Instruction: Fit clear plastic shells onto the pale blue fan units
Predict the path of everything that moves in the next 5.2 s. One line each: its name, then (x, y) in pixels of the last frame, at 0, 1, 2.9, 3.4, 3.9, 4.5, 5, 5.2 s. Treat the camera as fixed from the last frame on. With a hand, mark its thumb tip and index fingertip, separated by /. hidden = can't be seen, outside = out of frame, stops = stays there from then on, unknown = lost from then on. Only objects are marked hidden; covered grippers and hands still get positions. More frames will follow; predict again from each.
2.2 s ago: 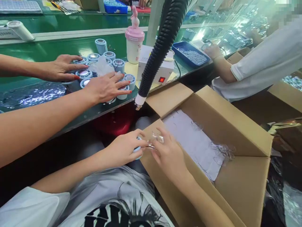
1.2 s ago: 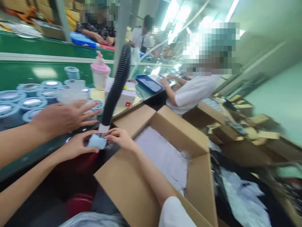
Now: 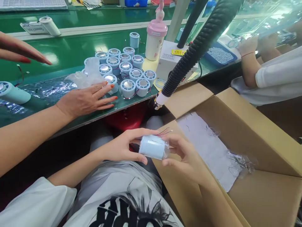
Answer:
pale blue fan unit: (152, 147) (147, 150) hidden (111, 31) (114, 37) stops
clear plastic shell: (161, 148) (155, 151) hidden (112, 35) (115, 40) stops
pale blue fan unit: (128, 88) (128, 88) (128, 88) (128, 88) (125, 91) (129, 150) (138, 139) (142, 145)
clear plastic shell: hidden hidden hidden hidden (216, 133) (151, 134) (149, 144) (150, 145)
left hand: (148, 166)/(159, 133) (142, 167)/(156, 136) unknown
right hand: (160, 161)/(160, 140) (162, 139)/(158, 149) unknown

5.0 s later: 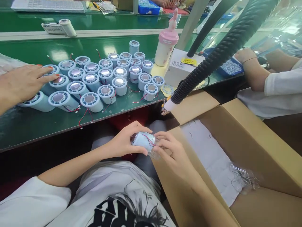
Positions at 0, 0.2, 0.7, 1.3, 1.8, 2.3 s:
pale blue fan unit: (143, 142) (147, 148) (149, 145) (149, 150) stops
left hand: (149, 154)/(152, 134) (147, 162)/(155, 139) (149, 156)/(154, 133) (142, 166)/(157, 137) stops
right hand: (154, 148)/(154, 154) (158, 145)/(163, 155) (156, 158)/(155, 139) (159, 157)/(158, 142) (160, 146)/(156, 144) (160, 137)/(152, 151)

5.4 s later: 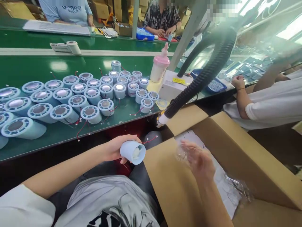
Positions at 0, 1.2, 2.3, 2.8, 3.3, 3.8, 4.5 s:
pale blue fan unit: (133, 152) (141, 154) (142, 162) (143, 163) (153, 137) (150, 136) (145, 145)
clear plastic shell: (183, 152) (149, 155) (149, 163) (151, 165) (157, 143) (157, 142) (164, 153)
left hand: (138, 136)/(141, 145) (142, 165)/(147, 145) (137, 176)/(149, 149) (136, 176)/(148, 150) (154, 138)/(156, 127) (147, 141)/(148, 128) (145, 153)/(139, 138)
right hand: (201, 151)/(191, 159) (151, 154)/(152, 159) (151, 167)/(151, 154) (154, 154)/(150, 160) (160, 135)/(151, 136) (161, 133)/(153, 138) (163, 154)/(170, 138)

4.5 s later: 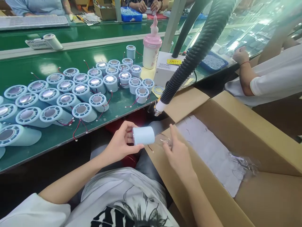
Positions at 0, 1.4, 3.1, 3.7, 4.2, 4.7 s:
pale blue fan unit: (143, 136) (138, 136) outside outside stops
clear plastic shell: (164, 141) (144, 156) hidden hidden (110, 153) (117, 151)
pale blue fan unit: (56, 116) (56, 116) (56, 116) (57, 128) (92, 171) (108, 151)
left hand: (144, 144)/(137, 129) (137, 144)/(129, 132) outside (49, 138)/(57, 126) (93, 157)/(101, 158) (114, 165)/(115, 140)
right hand: (164, 142)/(169, 126) (149, 154)/(147, 133) unknown

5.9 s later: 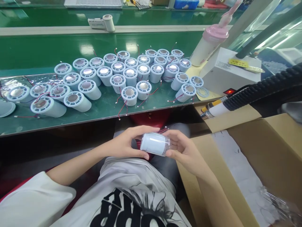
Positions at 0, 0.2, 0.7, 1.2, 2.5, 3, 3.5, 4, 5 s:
clear plastic shell: (163, 146) (163, 146) (163, 148) (163, 149) hidden (118, 30) stops
pale blue fan unit: (153, 144) (154, 145) (153, 146) (153, 147) hidden (118, 26) stops
pale blue fan unit: (129, 95) (129, 95) (129, 95) (129, 95) (129, 95) (129, 95) (133, 97) (143, 145) (154, 139)
clear plastic shell: hidden hidden hidden hidden hidden hidden (219, 146) (162, 134) (161, 141)
right hand: (164, 151)/(163, 137) (166, 145)/(162, 137) (166, 134)/(161, 142) (162, 134)/(152, 153) (219, 141)/(220, 142) unknown

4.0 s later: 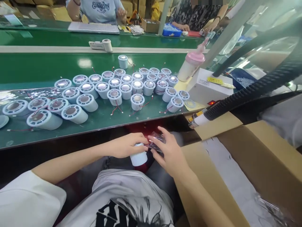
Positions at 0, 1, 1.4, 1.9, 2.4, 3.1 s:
pale blue fan unit: (138, 156) (148, 149) (150, 153) stops
clear plastic shell: (156, 144) (154, 150) (156, 154) (157, 155) (158, 156) (156, 153)
left hand: (149, 147)/(147, 150) (146, 160)/(153, 137) (144, 169)/(156, 139) (144, 168)/(156, 140) (142, 169)/(156, 142) (146, 164)/(154, 137)
right hand: (155, 149)/(148, 141) (154, 162)/(154, 148) (158, 161)/(159, 147) (161, 149)/(158, 146) (160, 140)/(153, 153) (158, 163)/(154, 153)

